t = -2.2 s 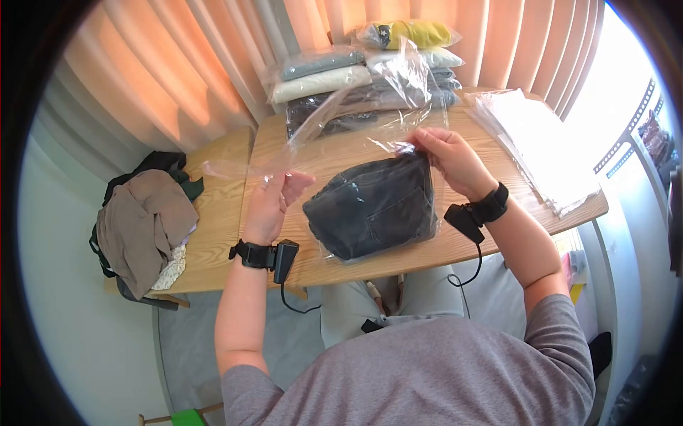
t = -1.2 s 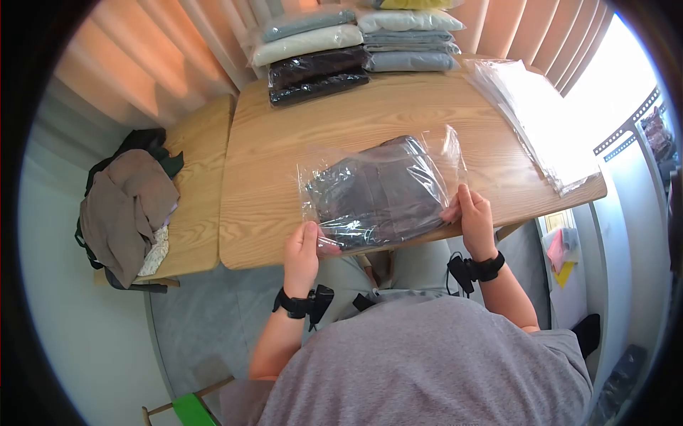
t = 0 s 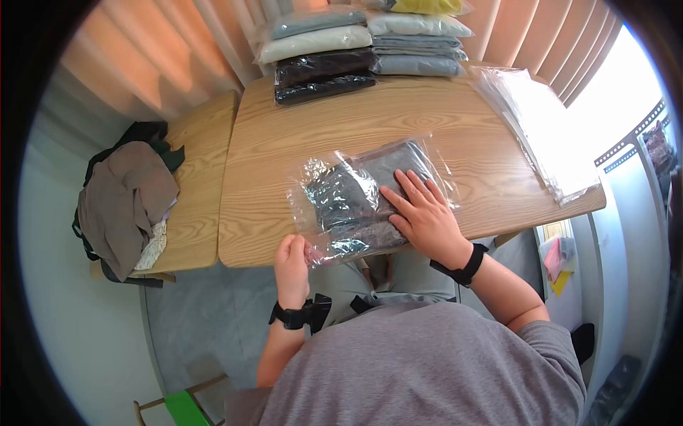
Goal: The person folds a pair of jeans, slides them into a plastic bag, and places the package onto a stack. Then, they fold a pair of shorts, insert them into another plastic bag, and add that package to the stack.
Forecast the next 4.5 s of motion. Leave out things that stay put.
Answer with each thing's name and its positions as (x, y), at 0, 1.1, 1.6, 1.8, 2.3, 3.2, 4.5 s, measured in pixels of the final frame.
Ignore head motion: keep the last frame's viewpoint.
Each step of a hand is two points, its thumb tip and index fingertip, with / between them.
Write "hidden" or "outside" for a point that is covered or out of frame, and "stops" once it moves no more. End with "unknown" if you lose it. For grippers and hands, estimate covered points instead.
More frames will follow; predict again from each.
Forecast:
left hand: (295, 235)/(306, 248) (301, 243)/(309, 259) (296, 230)/(308, 242) (296, 224)/(307, 241) (296, 218)/(306, 237) (370, 233)/(367, 189) (351, 242)/(356, 196)
right hand: (393, 218)/(387, 188) (458, 199)/(454, 219) (451, 165)/(446, 177) (448, 169)/(445, 184) (448, 195)/(451, 209) (389, 221)/(378, 189) (421, 223)/(407, 190)

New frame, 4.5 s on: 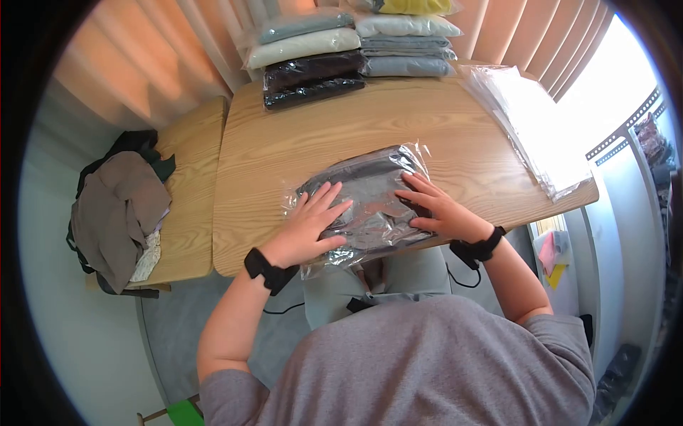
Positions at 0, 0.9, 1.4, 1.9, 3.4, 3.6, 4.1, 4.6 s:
dark folded jeans in a clear plastic bag: (363, 204) (359, 187) (348, 172) (361, 200) (354, 201) stops
left hand: (346, 247)/(349, 201) (276, 180)/(292, 176) (306, 209)/(295, 179) (301, 217)/(299, 238) (277, 189)/(280, 200) (277, 192)/(281, 202) (291, 224)/(301, 227) (295, 233)/(297, 231)
right hand: (414, 225)/(399, 193) (430, 189)/(426, 165) (407, 185)/(404, 175) (415, 191)/(421, 205) (414, 154)/(421, 176) (409, 157)/(417, 178) (417, 215)/(408, 208) (416, 213)/(409, 204)

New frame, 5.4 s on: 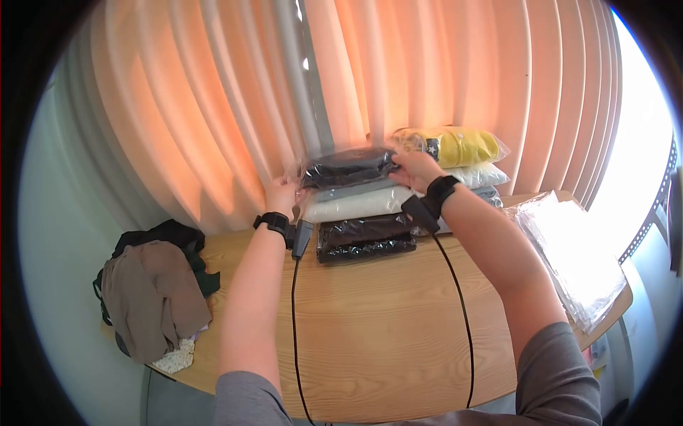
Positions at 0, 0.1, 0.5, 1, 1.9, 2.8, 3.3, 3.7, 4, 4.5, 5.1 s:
brown shorts: (154, 297) (154, 297) (154, 297) (154, 297) (152, 295) (342, 356) (349, 332) (400, 350) (398, 359) (429, 317) hidden
left hand: (293, 175)/(294, 172) (299, 180)/(300, 178) (285, 174)/(292, 178) (186, 261)/(191, 264) (154, 338)/(151, 333) (335, 385)/(345, 374) (247, 347)/(237, 336) (374, 405)/(375, 374) (320, 388)/(312, 364) (271, 285)/(274, 272) unknown
right hand: (390, 162)/(390, 155) (397, 162)/(397, 163) (369, 210)/(369, 209) (398, 318)/(396, 319) (455, 347)/(453, 351) (463, 346)/(461, 350) (470, 355)/(467, 357) (389, 408)/(375, 386) (422, 374)/(412, 362) (609, 232)/(594, 213) unknown

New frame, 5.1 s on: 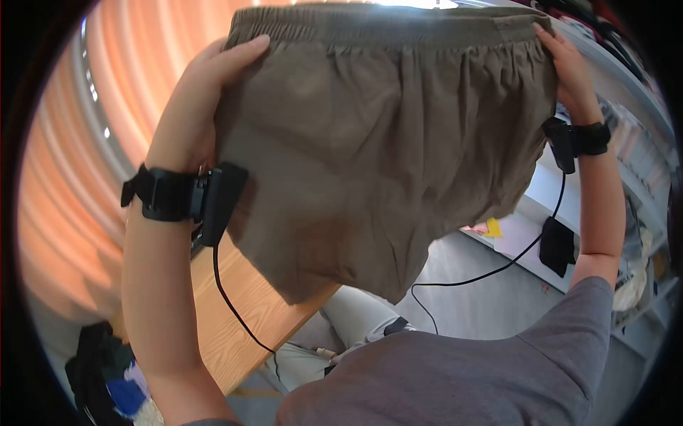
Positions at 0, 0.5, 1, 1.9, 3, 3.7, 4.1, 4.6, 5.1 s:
brown shorts: (384, 144) (375, 174) (393, 187) (390, 153) (207, 231) (218, 201) (270, 264) (269, 291) (262, 293)
left hand: (262, 33)/(272, 43) (273, 75)/(273, 83) (400, 121)/(380, 112) (377, 143)/(351, 84) (77, 156)/(78, 145) unknown
right hand: (542, 31)/(527, 22) (461, 60)/(449, 64) (381, 91)/(372, 108) (429, 82)/(394, 64) (329, 318)/(326, 312) (361, 190)/(364, 182) (303, 175)/(299, 169) (339, 238)/(348, 236) (310, 219)/(316, 217)

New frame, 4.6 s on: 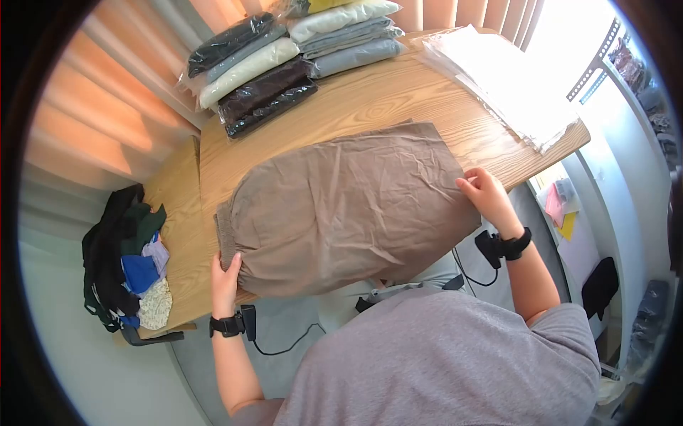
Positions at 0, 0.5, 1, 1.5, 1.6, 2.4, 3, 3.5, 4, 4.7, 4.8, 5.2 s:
brown shorts: (347, 208) (335, 201) (326, 196) (318, 168) (297, 172) (326, 210) (253, 56) (331, 170) (332, 168) (325, 173) (327, 172) (337, 176)
left hand: (237, 255)/(222, 247) (210, 241)/(192, 234) (246, 173)/(232, 141) (207, 221)/(207, 214) (208, 263)/(211, 250) (233, 194)/(231, 183) (109, 118)/(109, 113) (245, 248)/(251, 239) (290, 246)/(287, 236) (312, 240)/(312, 228) (309, 235)/(312, 222) (309, 254)/(309, 250)
right hand: (457, 180)/(465, 180) (432, 140)/(437, 138) (409, 138)/(410, 131) (451, 126)/(455, 119) (476, 126)/(478, 118) (388, 119)/(393, 112) outside (466, 177)/(454, 167) (414, 196)/(410, 190) (425, 176)/(417, 171) (429, 171)/(422, 167) (461, 190)/(449, 185)

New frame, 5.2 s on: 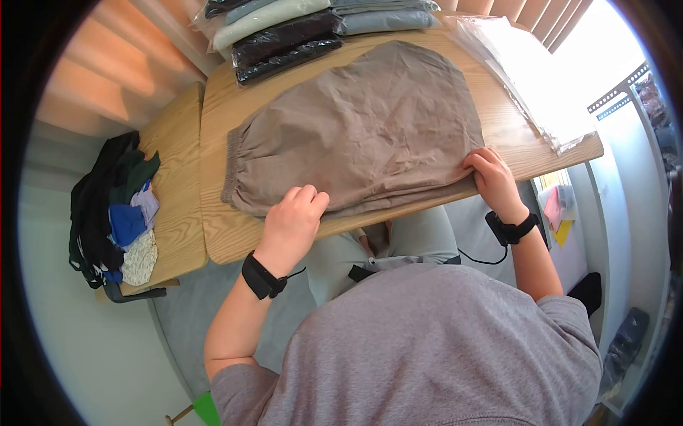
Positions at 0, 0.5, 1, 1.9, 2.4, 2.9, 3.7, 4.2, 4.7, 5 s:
brown shorts: (357, 133) (363, 138) (364, 138) (369, 139) (364, 145) (367, 138) (357, 137) (362, 141) (358, 147) (354, 121)
left hand: (315, 213)/(316, 209) (321, 225)/(322, 216) (323, 229)/(321, 220) (338, 254)/(324, 244) (353, 135)/(357, 93) unknown
right hand: (480, 171)/(470, 164) (486, 172)/(485, 169) (481, 186)/(487, 184) (462, 202)/(478, 168) (367, 89)/(357, 69) (406, 67)/(413, 68) (364, 51)/(363, 61) (434, 68)/(426, 61) (436, 84)/(437, 74) (455, 53)/(456, 43)

